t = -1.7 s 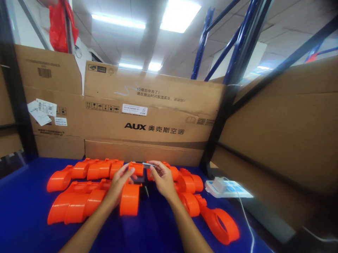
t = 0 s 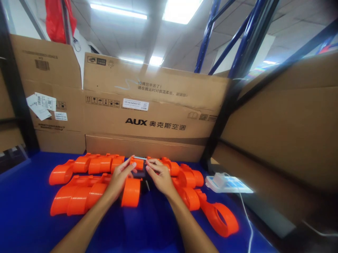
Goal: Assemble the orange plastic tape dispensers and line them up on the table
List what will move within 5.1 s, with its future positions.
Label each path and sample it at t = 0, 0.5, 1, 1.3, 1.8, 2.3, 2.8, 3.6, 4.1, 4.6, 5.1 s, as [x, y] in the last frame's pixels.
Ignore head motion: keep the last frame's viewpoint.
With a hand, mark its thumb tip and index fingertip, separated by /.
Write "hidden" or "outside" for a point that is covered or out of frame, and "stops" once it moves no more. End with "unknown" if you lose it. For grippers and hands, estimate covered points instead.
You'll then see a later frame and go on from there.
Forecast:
orange tape dispenser body: [132, 185] [130, 184] [128, 184] [127, 182] [128, 182] [129, 183] [135, 188] [139, 191] [139, 191] [135, 188] [134, 187]
black plastic blade clip: hidden hidden hidden hidden hidden [154, 159] [152, 157] [142, 161] [141, 163] [137, 161] [136, 160]
left hand: [135, 163]/[135, 157] [133, 162]/[134, 158] [132, 160]/[133, 162] [131, 159]/[131, 163] [132, 159]/[132, 162] [133, 160]/[133, 159] [138, 166]/[137, 160] [141, 168]/[140, 160] [141, 169]/[139, 161] [137, 169]/[135, 164] [137, 166]/[134, 164]
right hand: [147, 167]/[143, 164] [149, 177]/[145, 163] [147, 188]/[141, 175] [147, 189]/[140, 176] [146, 189]/[141, 177] [153, 162]/[156, 154] [151, 163]/[156, 152] [148, 166]/[147, 160] [148, 167]/[145, 159] [161, 178]/[161, 174] [159, 186]/[159, 177]

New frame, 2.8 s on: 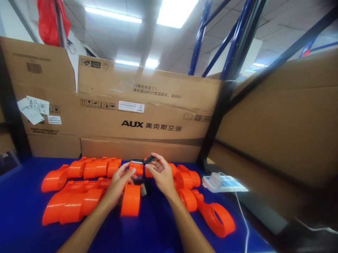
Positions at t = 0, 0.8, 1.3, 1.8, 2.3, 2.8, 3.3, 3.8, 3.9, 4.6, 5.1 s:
black plastic blade clip: [149, 160] [139, 163] [138, 166] [134, 163] [133, 163] [133, 164] [135, 165] stops
small blue plastic side piece: hidden hidden hidden hidden hidden [154, 165] [149, 165] [146, 167] [145, 169] hidden hidden
right hand: [148, 165]/[152, 154] [145, 168]/[143, 162] [145, 169]/[141, 162] [158, 180]/[158, 176] [156, 188]/[156, 180] [154, 169]/[155, 159] [151, 166]/[152, 159] [147, 169]/[150, 166] [145, 170]/[148, 169] [145, 174]/[145, 176] [144, 176]/[143, 177]

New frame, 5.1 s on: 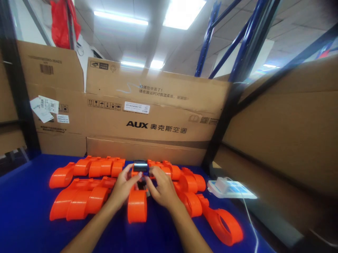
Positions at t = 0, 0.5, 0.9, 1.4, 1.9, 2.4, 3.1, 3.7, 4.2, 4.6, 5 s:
orange tape dispenser body: [137, 197] [135, 206] [135, 207] [135, 206] [131, 192] [137, 206] [139, 202] [150, 183] [150, 183] [146, 182] [135, 172]
small blue plastic side piece: hidden [148, 183] [143, 176] [134, 169] [126, 162] hidden hidden [135, 170] [135, 171] [133, 173] hidden
blue plastic cover plate: hidden hidden hidden hidden hidden hidden [152, 175] [153, 164] [151, 169] [150, 171] [149, 175]
left hand: [142, 173]/[140, 166] [145, 176]/[145, 164] [146, 178]/[148, 170] [143, 173]/[145, 168] [127, 164]/[135, 159] [132, 171]/[141, 162] [132, 170]/[143, 163] [137, 171]/[135, 161] [139, 173]/[134, 159] [136, 174]/[133, 159] [137, 171]/[134, 158]
right hand: [148, 177]/[147, 179] [154, 169]/[149, 163] [147, 172]/[148, 170] [152, 170]/[150, 170] [152, 197]/[149, 194] [160, 180]/[158, 178] [158, 165]/[149, 168] [158, 168]/[156, 162] [152, 173]/[152, 164] [148, 179]/[150, 163] [145, 185]/[149, 165]

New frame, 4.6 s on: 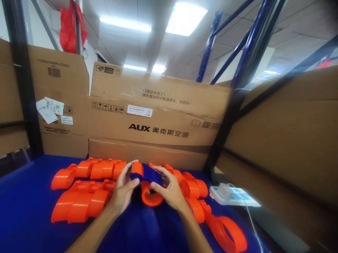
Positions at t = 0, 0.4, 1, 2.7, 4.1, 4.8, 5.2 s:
orange tape dispenser body: [148, 186] [138, 175] [139, 174] [133, 163] [132, 170] [128, 171] [128, 171]
orange tape dispenser body: [119, 169] [119, 169] [119, 169] [119, 169] hidden hidden [121, 161]
blue plastic cover plate: [152, 175] [151, 179] [149, 181] [141, 153] hidden hidden hidden
left hand: [138, 178]/[135, 162] [139, 175]/[136, 162] [139, 175]/[134, 167] [136, 168]/[129, 168] [135, 172]/[129, 164] unknown
right hand: [151, 183]/[152, 167] [147, 189]/[152, 168] [146, 190]/[151, 170] [172, 167]/[160, 163] [174, 166]/[157, 171] stops

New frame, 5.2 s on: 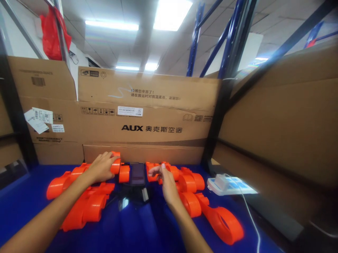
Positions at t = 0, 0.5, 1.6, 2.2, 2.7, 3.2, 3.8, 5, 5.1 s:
orange tape dispenser body: [114, 163] [150, 189] hidden [127, 187] [128, 191] [129, 195] [134, 197] [133, 194] [132, 194]
small metal cutter blade: hidden hidden hidden [145, 194] [152, 171] [151, 172] [154, 165] [150, 166] [150, 167]
left hand: [112, 171]/[120, 156] [143, 209]/[158, 185] unknown
right hand: [164, 163]/[150, 170] [158, 164]/[154, 166] [147, 197]/[142, 192] [147, 194]/[142, 189] [152, 170]/[155, 173] [150, 172]/[148, 169] [154, 168]/[157, 166] [151, 169]/[150, 168] [151, 169]/[150, 168]

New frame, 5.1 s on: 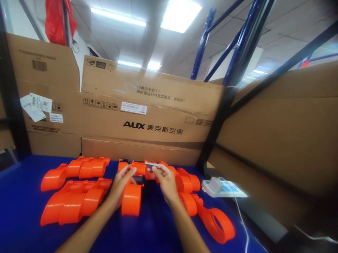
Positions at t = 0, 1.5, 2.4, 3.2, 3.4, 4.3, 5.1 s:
small metal cutter blade: [152, 165] [140, 163] [137, 162] [138, 162] [139, 163] [140, 164] hidden
black plastic blade clip: hidden hidden [149, 190] [152, 172] [155, 169] [147, 169] [141, 169]
left hand: [136, 168]/[137, 167] [136, 168]/[138, 168] [135, 167]/[135, 170] [135, 167]/[136, 167] [136, 169]/[138, 166] [139, 171]/[139, 166] [141, 174]/[141, 168]
right hand: [153, 167]/[152, 166] [151, 171]/[148, 166] [151, 197]/[142, 182] [150, 176]/[149, 166] [152, 170]/[152, 162] [149, 172]/[147, 165] [149, 173]/[146, 166]

